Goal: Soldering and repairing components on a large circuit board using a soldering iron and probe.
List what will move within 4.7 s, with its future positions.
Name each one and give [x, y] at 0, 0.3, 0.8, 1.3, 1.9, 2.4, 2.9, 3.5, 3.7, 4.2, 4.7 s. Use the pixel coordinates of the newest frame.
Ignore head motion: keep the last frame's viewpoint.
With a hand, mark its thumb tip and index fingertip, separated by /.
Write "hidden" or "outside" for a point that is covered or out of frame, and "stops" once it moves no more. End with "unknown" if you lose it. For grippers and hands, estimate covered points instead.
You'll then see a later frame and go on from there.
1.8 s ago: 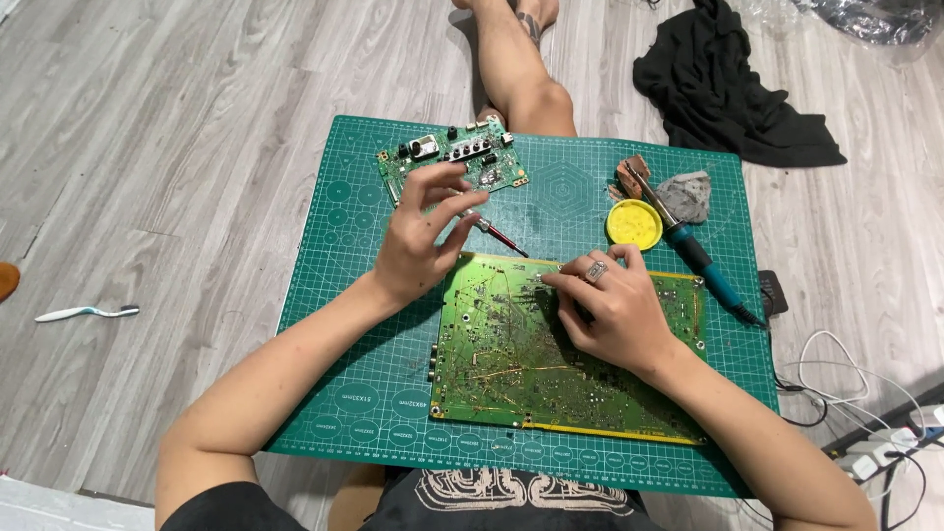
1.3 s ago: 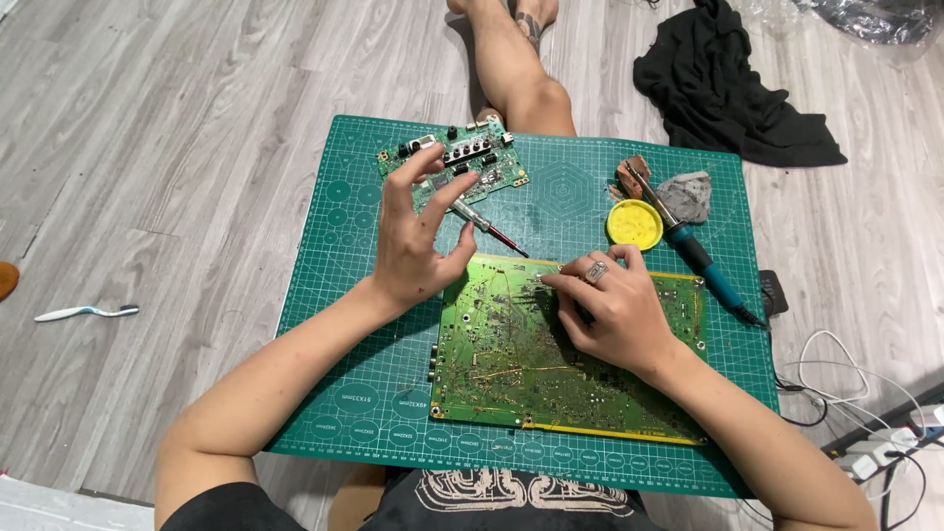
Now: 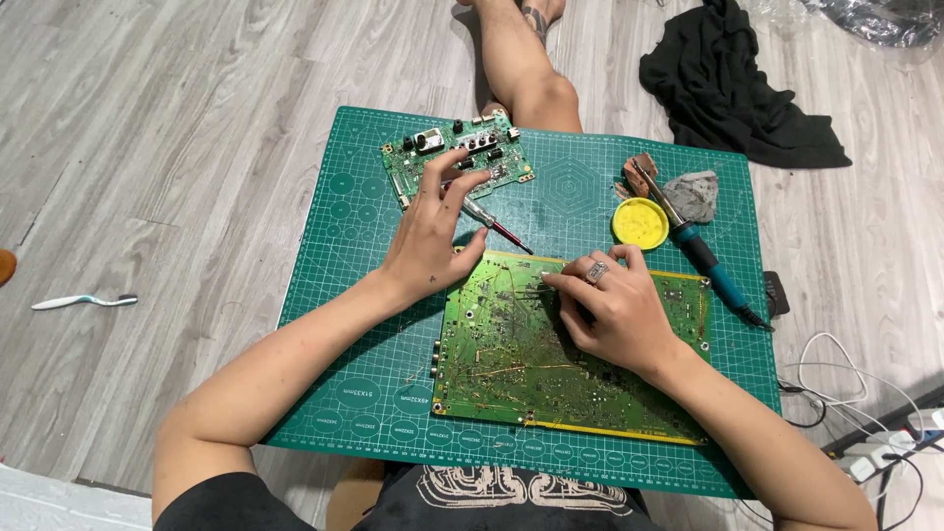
left hand: [478, 228]/[491, 176] [478, 230]/[491, 179] [478, 229]/[491, 180] [481, 230]/[494, 182] [480, 233]/[493, 186] [481, 233]/[494, 187] [482, 234]/[496, 189] [485, 237]/[500, 198] [483, 237]/[500, 199] [487, 237]/[503, 204] [505, 290]/[511, 275]

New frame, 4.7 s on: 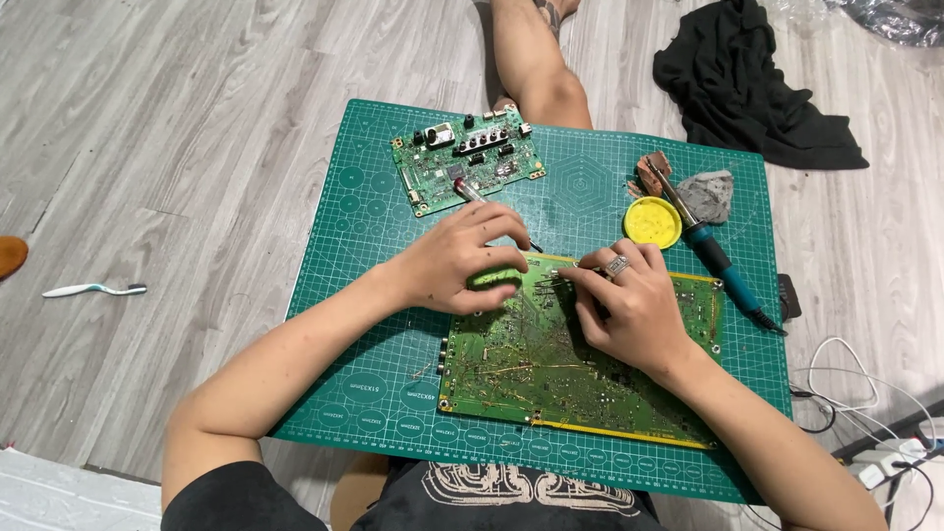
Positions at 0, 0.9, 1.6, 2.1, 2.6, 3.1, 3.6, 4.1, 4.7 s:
left hand: [515, 285]/[522, 270] [520, 261]/[532, 256] [521, 267]/[523, 269] [527, 282]/[525, 279] [528, 288]/[519, 289] [525, 297]/[525, 297] [523, 300]/[524, 298] [527, 280]/[525, 280] [524, 246]/[519, 260]

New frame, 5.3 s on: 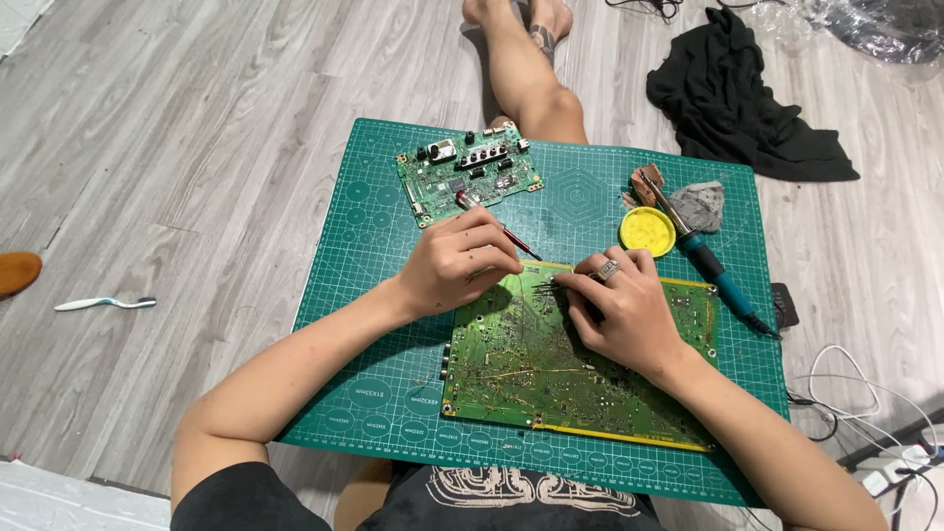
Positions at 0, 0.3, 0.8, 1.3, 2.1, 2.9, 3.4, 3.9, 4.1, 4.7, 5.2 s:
left hand: [521, 254]/[517, 270] [518, 252]/[516, 273] [516, 249]/[510, 271] [513, 250]/[505, 262] [512, 258]/[509, 259] [517, 283]/[520, 286] [512, 277]/[521, 277] [510, 274]/[517, 277] [513, 272]/[517, 275] [513, 289]/[520, 283] [511, 281]/[517, 283]

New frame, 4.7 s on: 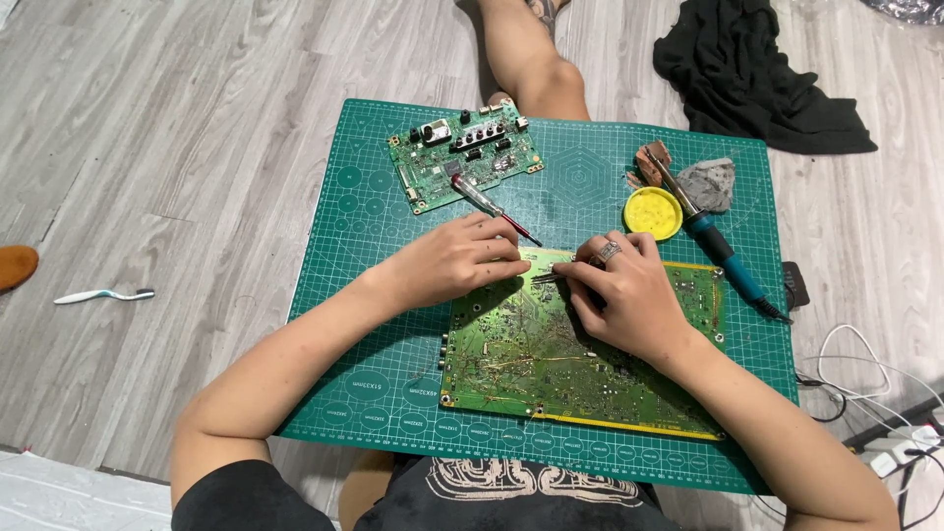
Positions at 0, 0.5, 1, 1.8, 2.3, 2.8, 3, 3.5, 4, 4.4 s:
metal tweezers: [552, 274] [551, 274] [551, 275] [551, 277] [538, 269] [532, 281] [530, 276] [531, 271] [536, 274] [559, 272]
left hand: [514, 274]/[521, 268] [511, 267]/[518, 268] [511, 268]/[519, 267] [508, 239]/[519, 248] [504, 254]/[512, 252] [510, 261]/[513, 256] [506, 260]/[504, 257] [498, 275]/[497, 263] [512, 265]/[505, 261] [514, 259]/[503, 264]
right hand: [573, 276]/[562, 273] [571, 276]/[561, 271] [572, 277]/[561, 273] [569, 278]/[558, 274] [561, 265]/[546, 262] [552, 273]/[540, 272] [546, 272]/[536, 270] [542, 265]/[535, 264] [546, 269]/[541, 268] [571, 272]/[570, 268]

